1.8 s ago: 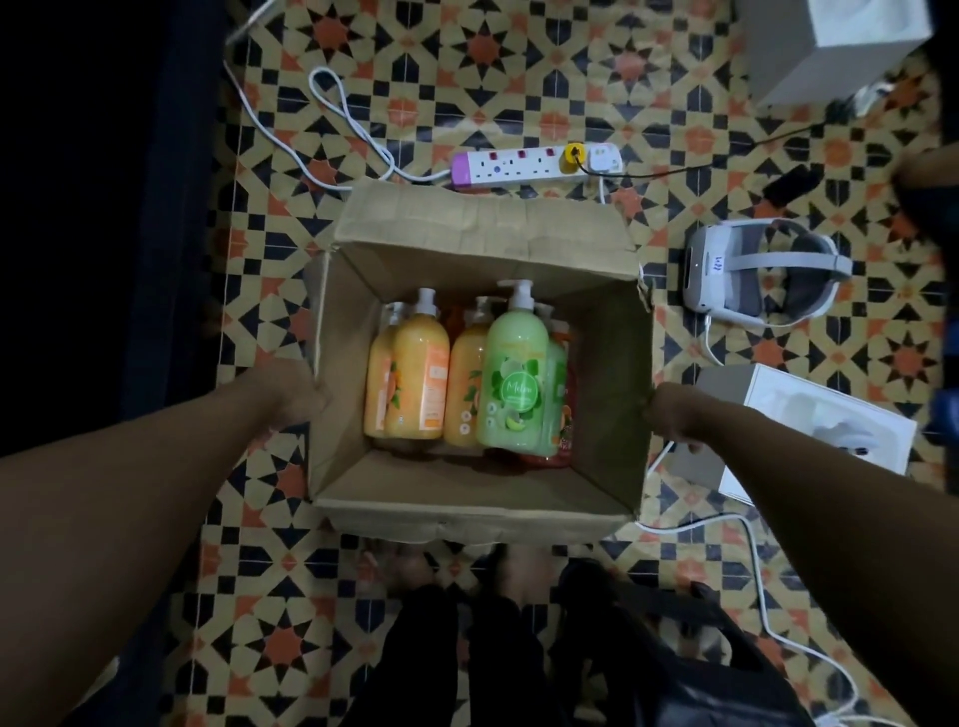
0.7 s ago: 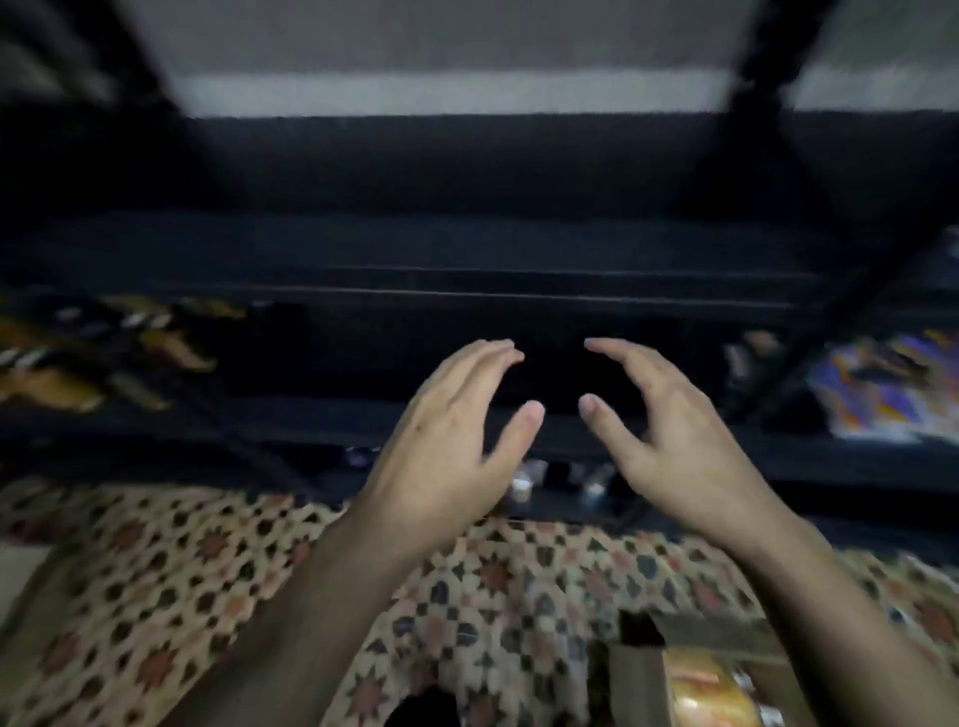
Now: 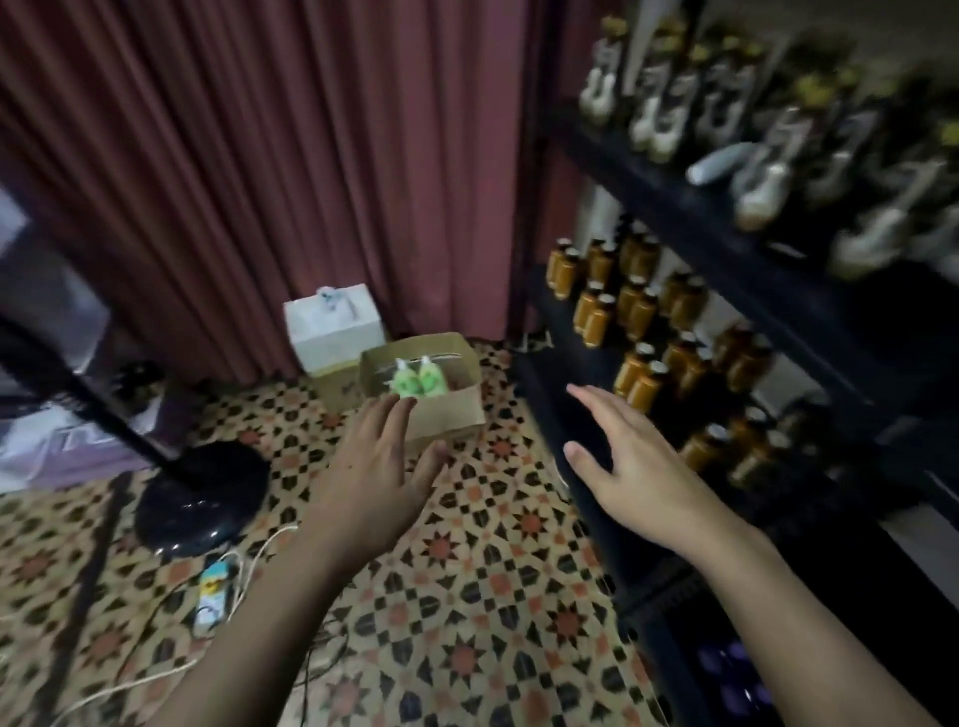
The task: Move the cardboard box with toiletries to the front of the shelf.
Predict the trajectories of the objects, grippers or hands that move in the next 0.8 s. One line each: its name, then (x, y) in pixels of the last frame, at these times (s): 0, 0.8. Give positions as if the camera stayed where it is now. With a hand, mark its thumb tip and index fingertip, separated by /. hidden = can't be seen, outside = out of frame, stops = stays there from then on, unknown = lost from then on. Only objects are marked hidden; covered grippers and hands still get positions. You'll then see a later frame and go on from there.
left hand: (443, 435)/(407, 388) (361, 308)/(347, 309)
right hand: (567, 438)/(570, 378) (444, 293)/(450, 288)

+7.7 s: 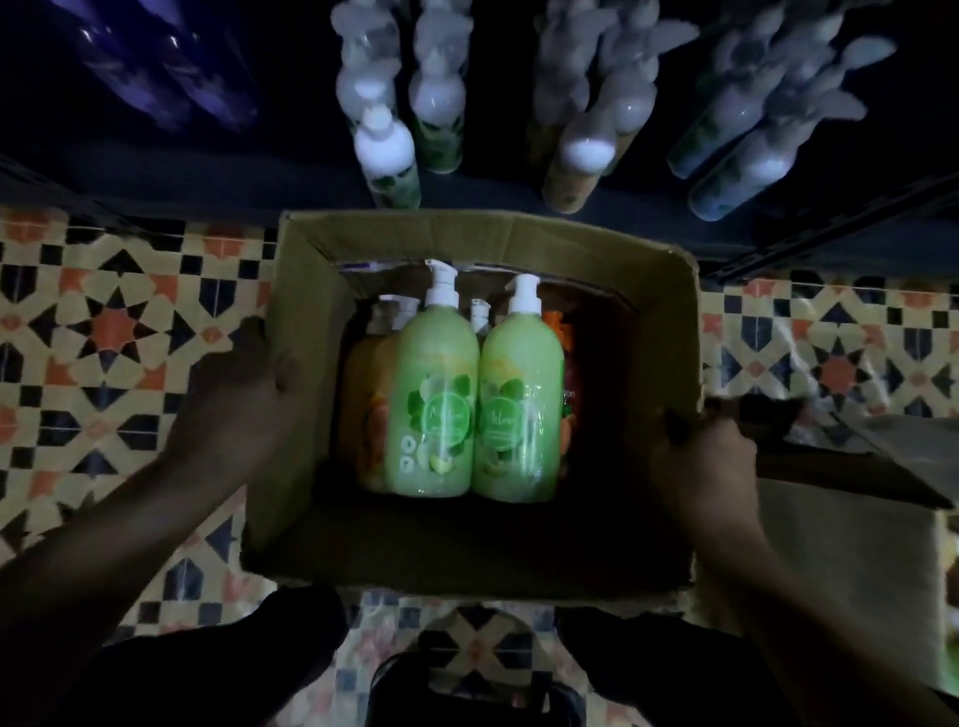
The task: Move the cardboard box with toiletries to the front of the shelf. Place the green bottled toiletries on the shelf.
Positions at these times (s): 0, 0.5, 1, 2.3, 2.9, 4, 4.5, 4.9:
green melon pump bottle: (433, 397) (433, 397) (433, 397) (436, 396) (438, 379) (170, 319) hidden hidden
green melon pump bottle: (518, 405) (518, 405) (518, 405) (518, 403) (520, 384) (461, 324) hidden hidden

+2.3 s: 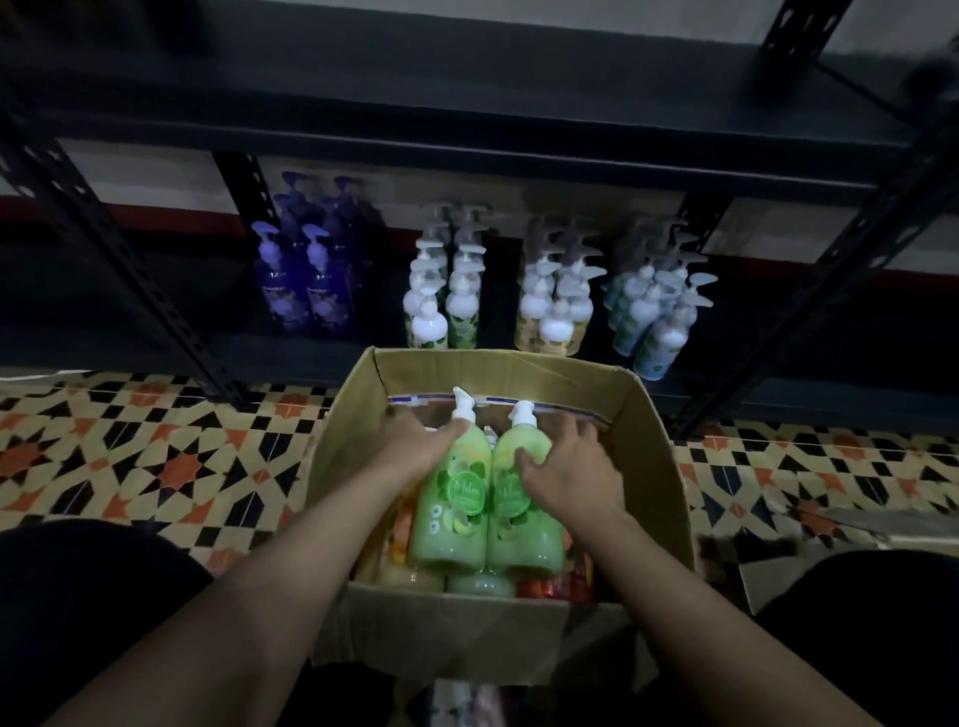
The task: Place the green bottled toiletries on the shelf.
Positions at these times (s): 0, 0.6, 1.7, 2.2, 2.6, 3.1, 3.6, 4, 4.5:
green melon pump bottle: (456, 495) (455, 497) (345, 336) outside outside outside outside outside outside
green melon pump bottle: (524, 499) (526, 504) (485, 371) outside outside outside outside outside outside
left hand: (474, 412)/(422, 417) (516, 465)/(437, 464) (386, 334)/(317, 295) outside outside outside outside outside outside
right hand: (518, 448)/(555, 415) (478, 492)/(533, 498) (421, 409)/(484, 341) outside outside outside outside outside outside

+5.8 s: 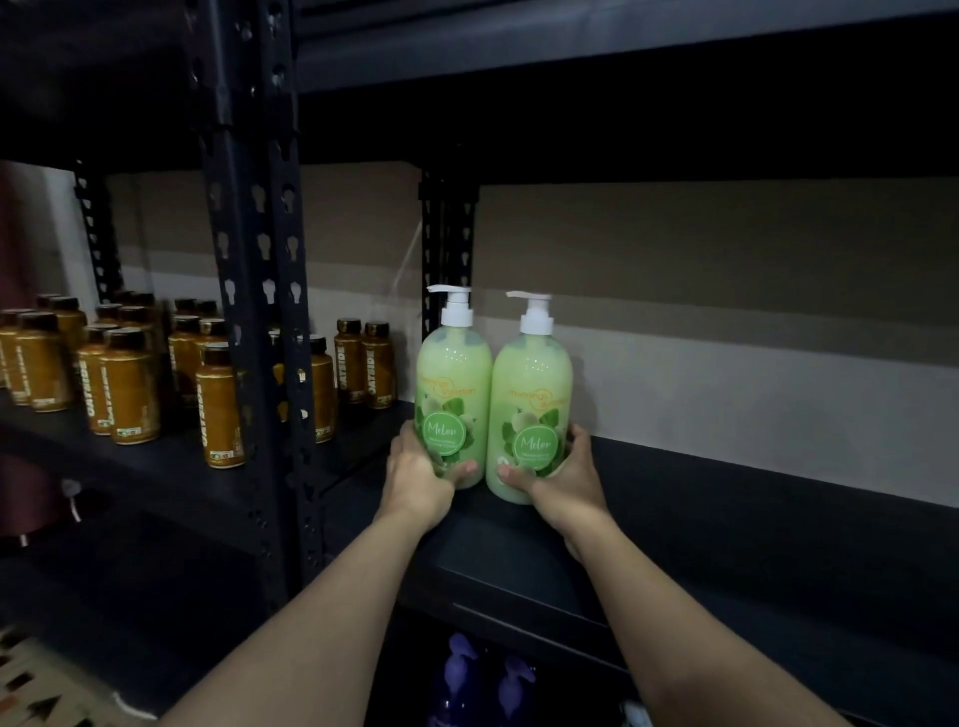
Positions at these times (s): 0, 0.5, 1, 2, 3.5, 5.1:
green melon pump bottle: (529, 415) (531, 416) (530, 416) (530, 416) (548, 409) (548, 409)
left hand: (472, 464)/(419, 419) (471, 463)/(426, 425) (477, 464)/(422, 421) (481, 466)/(425, 423) outside outside
right hand: (496, 470)/(554, 423) (494, 468)/(550, 427) (489, 464)/(551, 426) (490, 466)/(556, 423) outside outside

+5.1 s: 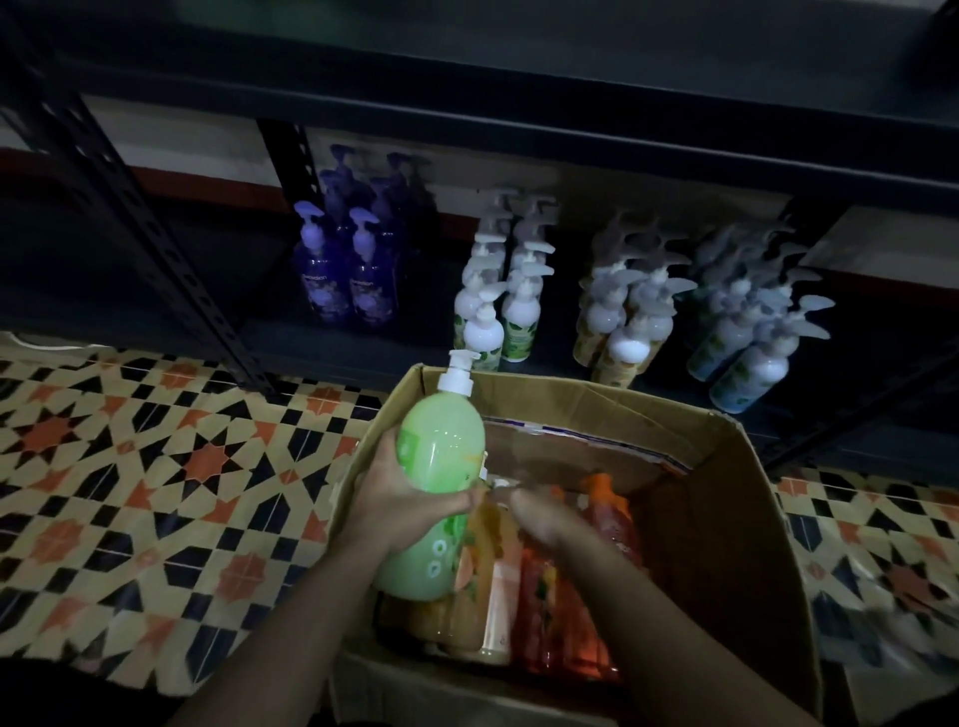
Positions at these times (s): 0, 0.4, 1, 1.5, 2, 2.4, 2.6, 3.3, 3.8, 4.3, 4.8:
green melon pump bottle: (432, 492) (432, 493) (469, 461) outside outside outside outside outside outside stops
yellow peach pump bottle: (468, 562) (496, 556) (558, 543) outside outside outside outside outside outside outside outside
left hand: (481, 497)/(410, 429) (474, 506)/(405, 416) (530, 515)/(459, 387) outside outside outside outside outside outside outside outside

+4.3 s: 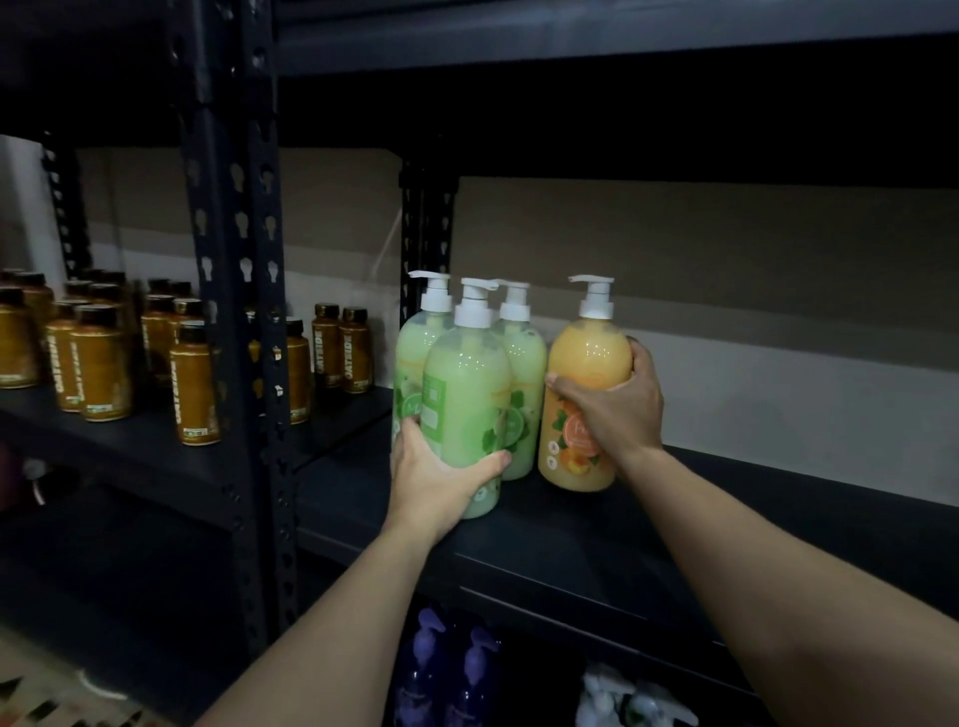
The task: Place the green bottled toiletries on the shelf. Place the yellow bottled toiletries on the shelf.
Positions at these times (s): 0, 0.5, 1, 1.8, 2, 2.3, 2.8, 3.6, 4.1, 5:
left hand: (511, 457)/(438, 419) (512, 454)/(429, 415) (513, 453)/(426, 410) (514, 451)/(423, 416) (511, 466)/(398, 429) (602, 558)/(561, 528) outside outside outside outside
right hand: (550, 376)/(617, 334) (545, 405)/(619, 349) (549, 407)/(623, 354) (550, 414)/(637, 356) (584, 428)/(669, 362) (688, 550)/(707, 468) outside outside outside outside

